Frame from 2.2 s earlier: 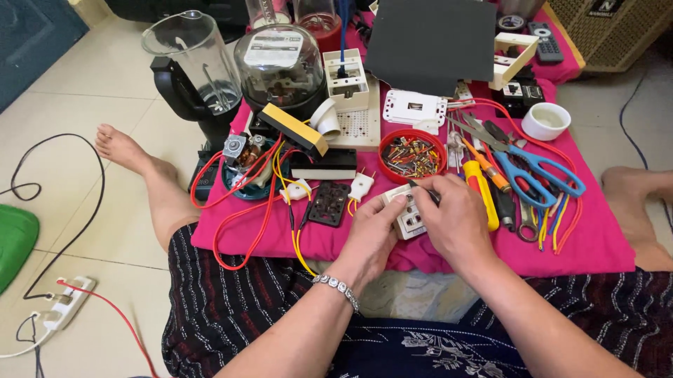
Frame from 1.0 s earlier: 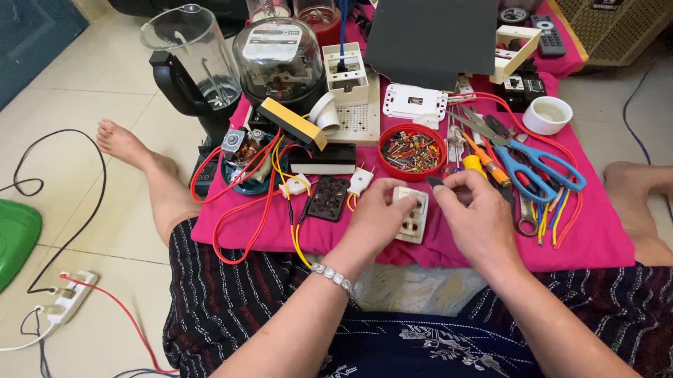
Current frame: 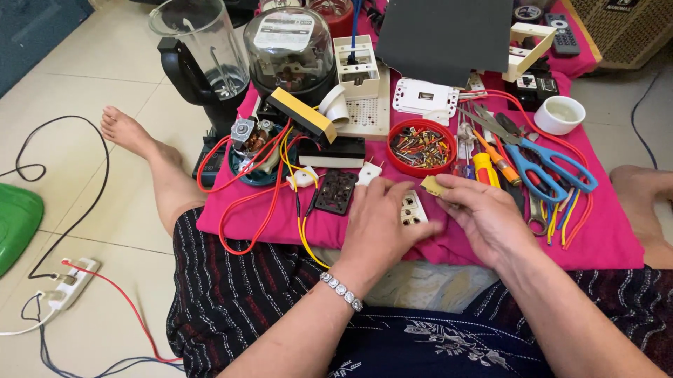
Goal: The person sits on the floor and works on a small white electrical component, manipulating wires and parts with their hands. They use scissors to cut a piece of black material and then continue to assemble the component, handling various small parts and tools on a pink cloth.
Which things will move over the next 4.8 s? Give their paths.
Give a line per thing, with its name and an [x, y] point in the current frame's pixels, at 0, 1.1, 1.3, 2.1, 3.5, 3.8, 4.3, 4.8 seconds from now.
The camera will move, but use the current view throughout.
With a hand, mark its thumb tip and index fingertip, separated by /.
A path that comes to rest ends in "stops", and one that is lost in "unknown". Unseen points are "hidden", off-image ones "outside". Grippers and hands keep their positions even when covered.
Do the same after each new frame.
small folded piece of sandpaper: [434, 187] [437, 205] [438, 206] [436, 209] [430, 216] [428, 212] [431, 217] [427, 209]
left hand: [434, 229]/[410, 186] [414, 193]/[419, 196] [416, 193]/[422, 197] [428, 235]/[397, 192] [426, 240]/[399, 194] stops
right hand: [438, 192]/[439, 176] [428, 193]/[432, 180] [423, 190]/[425, 177] [431, 196]/[431, 188] [421, 202]/[425, 196] [420, 196]/[421, 189] [418, 205]/[422, 196] [417, 193]/[419, 185]

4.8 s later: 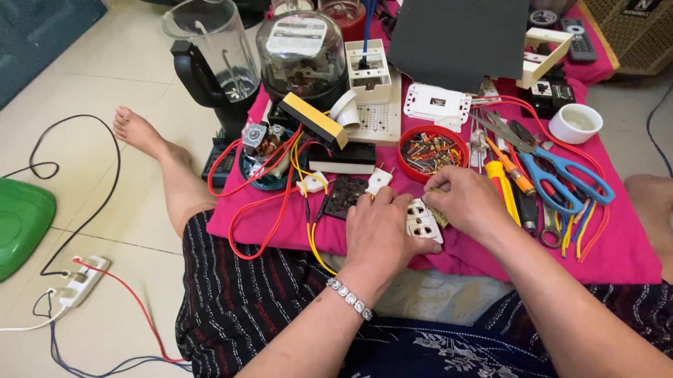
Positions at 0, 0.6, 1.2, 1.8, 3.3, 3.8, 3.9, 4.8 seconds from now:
small folded piece of sandpaper: [439, 216] [444, 226] [443, 227] [435, 213] [437, 213] [437, 217] [435, 212] [456, 212]
right hand: [428, 200]/[430, 192] [431, 210]/[433, 201] [434, 214]/[436, 205] [431, 205]/[432, 195] [429, 206]/[430, 197] [429, 210]/[431, 200] [428, 204]/[431, 195] [449, 205]/[451, 193]

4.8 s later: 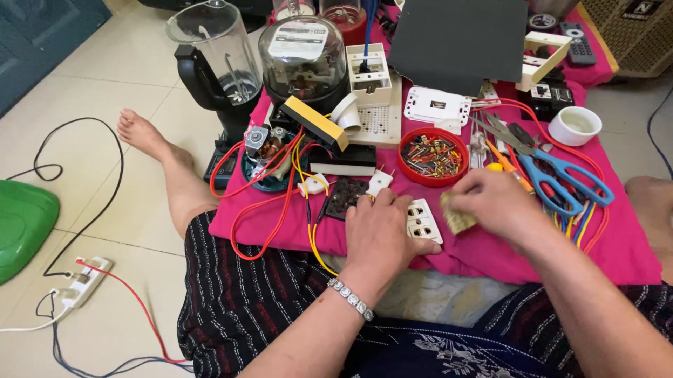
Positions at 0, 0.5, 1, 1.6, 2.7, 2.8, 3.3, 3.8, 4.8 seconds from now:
small folded piece of sandpaper: [455, 214] [470, 212] [457, 228] [451, 236] [448, 218] [450, 233] [451, 226] stops
left hand: [437, 253]/[407, 203] [435, 235]/[409, 201] [428, 238]/[419, 204] stops
right hand: [448, 207]/[450, 196] [464, 201]/[466, 198] [450, 219]/[459, 209] [444, 229]/[451, 222] [444, 208]/[449, 202] [445, 226]/[449, 217] [445, 219]/[449, 211] [443, 214]/[447, 206] [447, 207]/[447, 204]

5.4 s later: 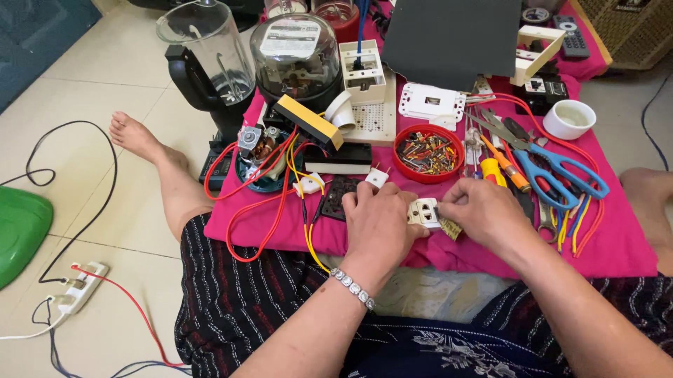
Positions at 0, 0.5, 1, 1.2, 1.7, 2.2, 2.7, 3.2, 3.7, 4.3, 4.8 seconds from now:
small folded piece of sandpaper: [449, 225] [448, 222] [443, 218] [445, 218] [445, 219] [449, 229] [445, 218] [446, 230] [460, 248] [447, 230] [447, 235]
right hand: [444, 213]/[446, 209] [441, 211]/[443, 206] [439, 205]/[441, 200] [440, 205]/[442, 201] [439, 207]/[442, 201] [443, 218]/[445, 212] [441, 205]/[443, 201] [442, 219]/[443, 212] [453, 237]/[457, 229] [440, 217]/[445, 211] [443, 222]/[447, 216]

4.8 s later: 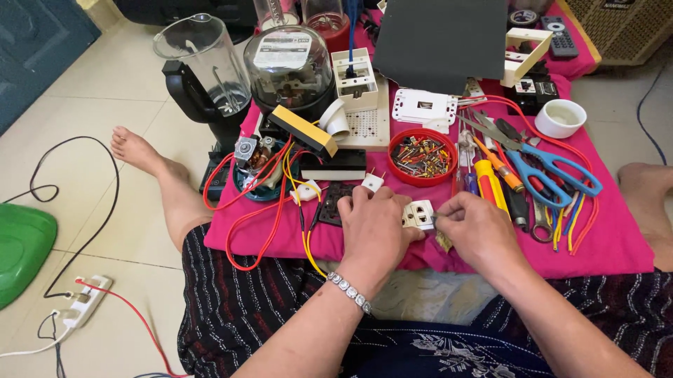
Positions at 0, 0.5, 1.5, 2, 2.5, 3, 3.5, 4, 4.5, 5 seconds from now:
small folded piece of sandpaper: [443, 238] [461, 220] [438, 222] [433, 212] [433, 216] [436, 227] [431, 211] [431, 208] [437, 223] [430, 214]
right hand: [438, 226]/[442, 219] [461, 205]/[451, 202] [432, 216]/[437, 207] [432, 205]/[430, 198] [434, 213]/[434, 205] [440, 222]/[438, 215] [434, 207]/[432, 201] [437, 204]/[432, 198] [438, 219]/[439, 212] [433, 209]/[432, 203]

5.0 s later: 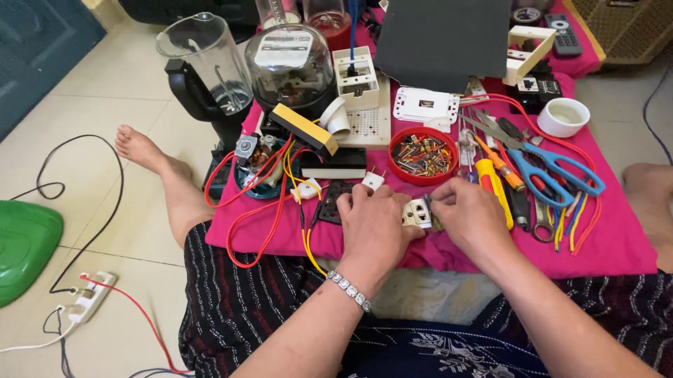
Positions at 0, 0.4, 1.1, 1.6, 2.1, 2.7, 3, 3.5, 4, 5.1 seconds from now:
white electrical socket block: [415, 213] [418, 213] [423, 213] [428, 205] [425, 221] [418, 219] stops
small folded piece of sandpaper: [432, 213] [427, 202] [475, 222] [484, 219] [459, 229] [440, 230] [439, 236] [437, 226] [442, 239] [442, 235]
left hand: [421, 234]/[408, 201] [421, 234]/[408, 202] [426, 238]/[423, 197] [417, 231]/[430, 189] [419, 224]/[422, 191] [424, 253]/[408, 198] [421, 250]/[406, 198] stops
right hand: [435, 208]/[434, 202] [430, 197]/[430, 193] [475, 218]/[478, 210] [485, 209]/[483, 207] [456, 226]/[456, 218] [436, 226]/[439, 217] [438, 231]/[437, 224] [434, 221]/[436, 213] [441, 235]/[442, 226] [441, 230]/[441, 222]

